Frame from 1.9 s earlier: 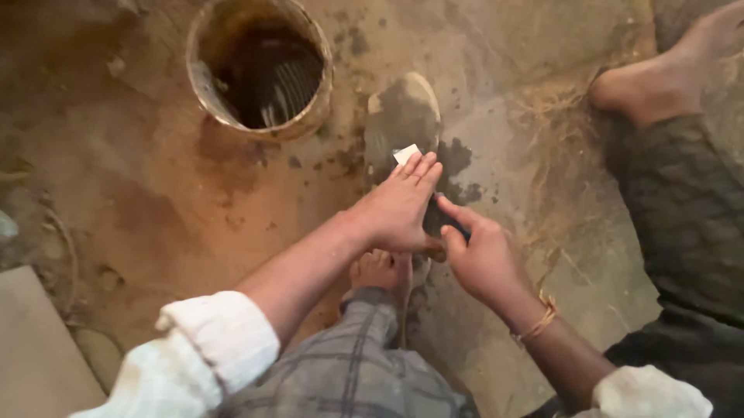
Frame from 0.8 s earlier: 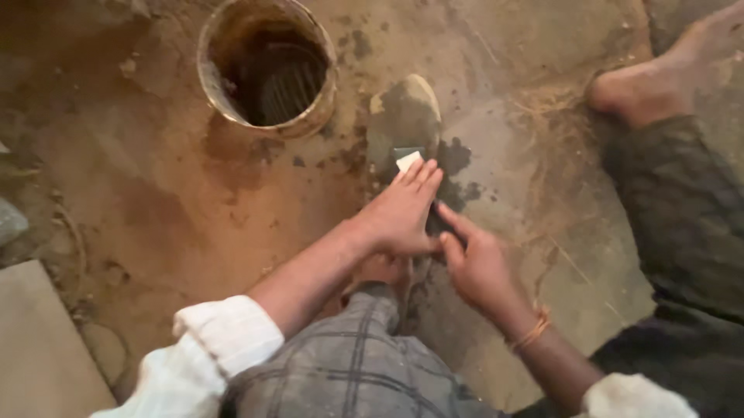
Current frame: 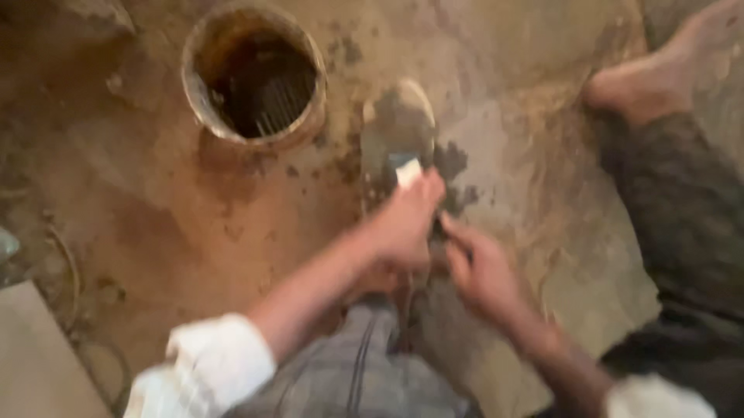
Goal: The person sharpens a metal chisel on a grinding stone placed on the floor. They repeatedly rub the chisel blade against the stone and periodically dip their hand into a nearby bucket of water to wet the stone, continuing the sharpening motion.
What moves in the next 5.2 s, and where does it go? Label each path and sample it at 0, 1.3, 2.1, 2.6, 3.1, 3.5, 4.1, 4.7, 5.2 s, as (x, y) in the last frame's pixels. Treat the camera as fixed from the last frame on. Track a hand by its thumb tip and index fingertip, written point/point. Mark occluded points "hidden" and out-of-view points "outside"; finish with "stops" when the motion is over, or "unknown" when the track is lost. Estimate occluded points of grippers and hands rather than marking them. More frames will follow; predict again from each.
metal chisel with dark handle: (437, 222) (441, 284) (424, 212) (422, 214) (431, 204) (442, 210) (479, 240) (466, 242) (464, 253)
left hand: (443, 269)/(442, 178) (428, 339)/(440, 249) (435, 258)/(429, 171) (439, 255)/(429, 172) (450, 247)/(439, 157) (452, 261)/(448, 165) (294, 73)/(277, 68) (389, 130)/(377, 130) (461, 267)/(455, 197)
right hand: (456, 257)/(451, 229) (456, 303)/(446, 275) (445, 242)/(435, 224) (443, 242)/(435, 222) (454, 231)/(446, 210) (462, 237)/(454, 217) (498, 297)/(468, 261) (480, 280)/(453, 264) (482, 303)/(455, 277)

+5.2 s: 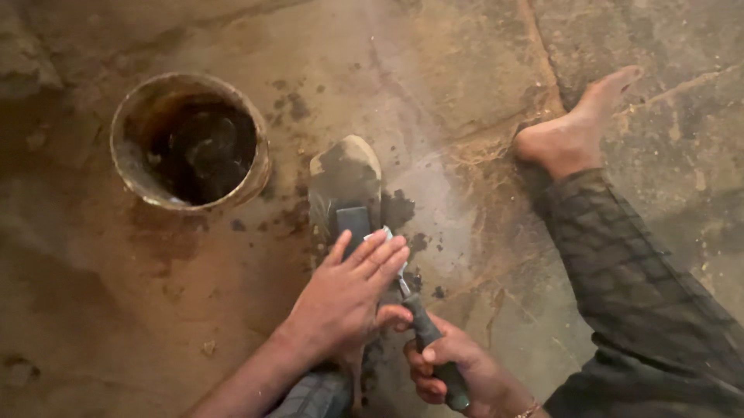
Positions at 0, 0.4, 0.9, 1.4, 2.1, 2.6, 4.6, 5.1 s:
metal chisel with dark handle: (413, 304) (409, 313) (402, 321) (399, 312) (398, 273) (393, 274) hidden hidden
left hand: (409, 320)/(400, 250) (401, 286)/(380, 219) (397, 292)/(395, 269) (384, 285)/(376, 260) (370, 283)/(357, 244) (372, 308)/(359, 246) unknown
right hand: (431, 356)/(406, 329) (433, 369)/(400, 337) (418, 381)/(395, 349) (417, 366)/(398, 335) (424, 302)/(419, 280) (399, 296)/(379, 263) unknown

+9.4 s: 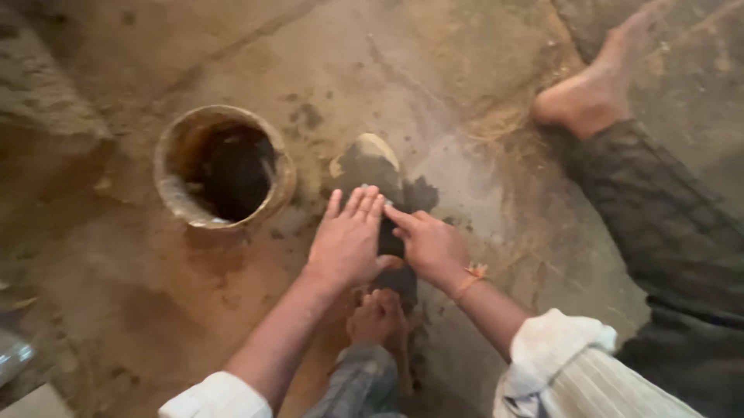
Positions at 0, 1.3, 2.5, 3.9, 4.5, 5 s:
metal chisel with dark handle: (392, 212) (423, 253) (411, 224) (410, 209) (422, 242) (427, 251)
left hand: (400, 276)/(380, 202) (415, 315)/(400, 237) (409, 285)/(390, 212) (407, 266)/(386, 195) (412, 294)/(395, 220) (416, 302)/(399, 226)
right hand: (408, 240)/(395, 216) (445, 276)/(418, 246) (429, 260)/(411, 223) (433, 236)/(403, 203) (442, 266)/(411, 227) (443, 277)/(413, 234)

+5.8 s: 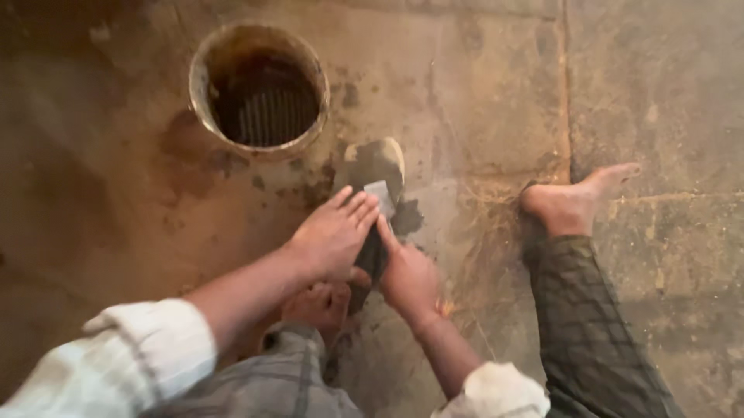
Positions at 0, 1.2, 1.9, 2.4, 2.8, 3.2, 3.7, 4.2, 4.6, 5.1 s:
metal chisel with dark handle: (388, 235) (419, 288) (418, 284) (419, 302) (413, 315) (385, 299) (391, 307) (392, 300) (393, 298) (413, 289)
left hand: (363, 288)/(375, 208) (345, 267)/(329, 263) (406, 305)/(412, 243) (407, 282)/(404, 208) (409, 276)/(413, 248) (394, 265)/(395, 246) (404, 281)/(416, 249) (387, 267)/(383, 253) (374, 262)/(361, 242) (341, 276)/(329, 274)
right hand: (387, 270)/(382, 224) (438, 292)/(400, 268) (442, 283)/(424, 309) (441, 305)/(425, 337) (441, 335)/(397, 309) (389, 329)/(364, 322) (394, 341)/(371, 329) (389, 331)/(375, 321) (387, 327)/(380, 314) (403, 312)/(403, 313)

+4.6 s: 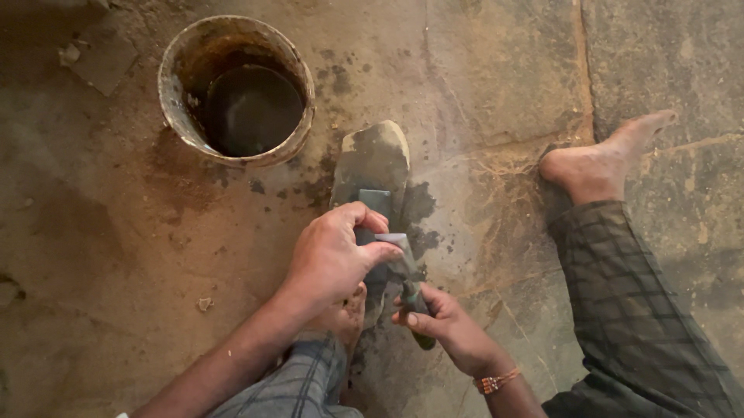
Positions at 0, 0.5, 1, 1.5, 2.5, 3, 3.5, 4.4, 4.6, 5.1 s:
metal chisel with dark handle: (410, 288) (430, 276) (423, 281) (418, 299) (445, 291) (453, 272) (448, 270) (449, 263) (446, 264) (404, 280)
dark rectangular sharpening stone: (373, 230) (373, 230) (373, 230) (373, 230) (373, 202) (373, 231) stops
left hand: (385, 255)/(370, 234) (356, 269)/(343, 266) (389, 227)/(384, 190) (409, 280)/(403, 211) (377, 228)/(358, 192) (368, 244)/(345, 210) (353, 265)/(336, 257) (363, 271)/(345, 265) (391, 291)/(382, 234) (394, 309)/(397, 252)
right hand: (408, 318)/(399, 304) (422, 302)/(423, 302) (430, 301)/(411, 303) (431, 339)/(403, 327) (449, 331)/(425, 311) (448, 302)/(433, 287) (440, 299)/(428, 281) (433, 298)/(438, 271) (432, 304)/(440, 275) (417, 327)/(419, 280)

